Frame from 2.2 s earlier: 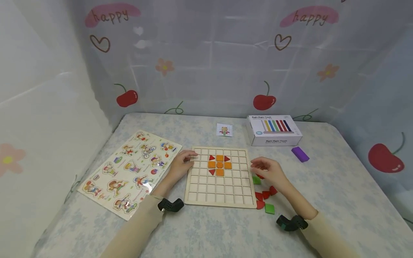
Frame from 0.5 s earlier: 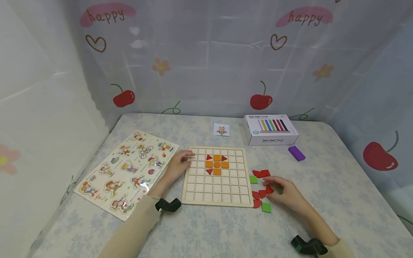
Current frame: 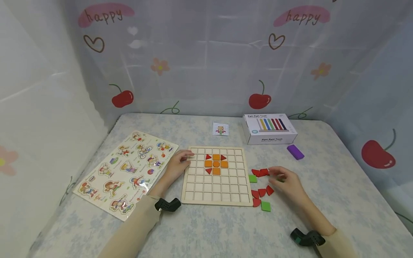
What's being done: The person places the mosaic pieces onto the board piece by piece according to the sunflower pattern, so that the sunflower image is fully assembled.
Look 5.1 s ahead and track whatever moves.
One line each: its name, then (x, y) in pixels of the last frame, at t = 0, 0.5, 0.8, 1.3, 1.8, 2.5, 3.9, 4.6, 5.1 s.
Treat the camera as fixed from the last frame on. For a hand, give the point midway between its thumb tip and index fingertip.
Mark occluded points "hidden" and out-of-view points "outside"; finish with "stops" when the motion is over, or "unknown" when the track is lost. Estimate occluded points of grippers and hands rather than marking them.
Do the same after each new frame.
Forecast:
red triangle tile: (259, 173) (260, 173) (262, 173) (259, 172) (249, 175) (247, 174) (224, 171) stops
right hand: (270, 174) (261, 170) (263, 169) (257, 170) (249, 172) (246, 172) (224, 169) (226, 166) (255, 169)

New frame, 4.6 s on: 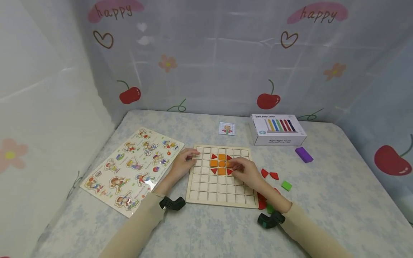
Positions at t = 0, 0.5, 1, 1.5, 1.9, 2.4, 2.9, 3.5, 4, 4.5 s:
green square tile: (286, 186) (287, 186) (287, 185) (282, 181) (251, 178) (226, 180) (223, 179) stops
right hand: (232, 167) (262, 171) (284, 181) (281, 177) (250, 175) (224, 177) stops

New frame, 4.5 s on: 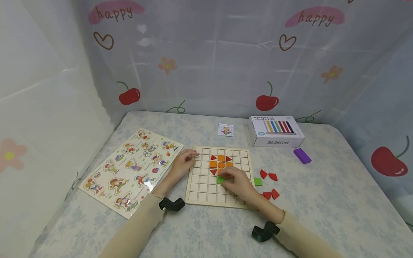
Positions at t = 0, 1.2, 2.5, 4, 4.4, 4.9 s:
green square tile: (258, 181) (258, 182) (221, 189) stops
green square tile: (271, 210) (271, 210) (271, 210) (271, 210) (271, 208) (244, 202)
right hand: (221, 179) (261, 179) (223, 188) (271, 206) (271, 205) (246, 200)

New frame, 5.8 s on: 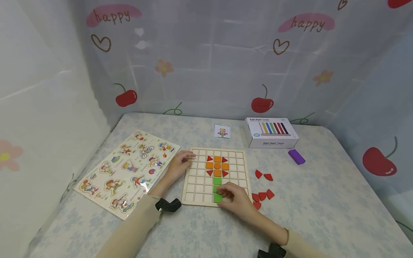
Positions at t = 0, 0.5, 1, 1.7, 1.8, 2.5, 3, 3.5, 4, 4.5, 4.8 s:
red quarter-circle tile: (259, 174) (259, 174) (259, 174) (254, 172) (254, 172) (231, 181) (226, 182) stops
right hand: (218, 197) (217, 199) (235, 180) (256, 170) (256, 170) (232, 179) (227, 180) (239, 174) (269, 173) (266, 184) (261, 193)

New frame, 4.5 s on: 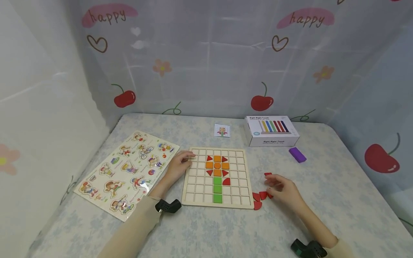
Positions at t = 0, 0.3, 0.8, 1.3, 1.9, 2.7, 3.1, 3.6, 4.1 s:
red quarter-circle tile: (263, 195) (263, 194) (265, 191) (264, 187) (235, 181) stops
right hand: (267, 184) (262, 192) (265, 189) (264, 186) (235, 180) (259, 169) (269, 173) (264, 174) (263, 174)

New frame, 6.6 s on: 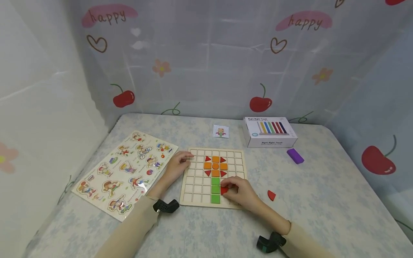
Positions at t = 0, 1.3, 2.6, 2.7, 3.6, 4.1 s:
red quarter-circle tile: (271, 195) hidden (267, 191) (264, 187) (208, 178) (207, 180)
right hand: (223, 190) (259, 185) (268, 189) (266, 186) (207, 178) (207, 180)

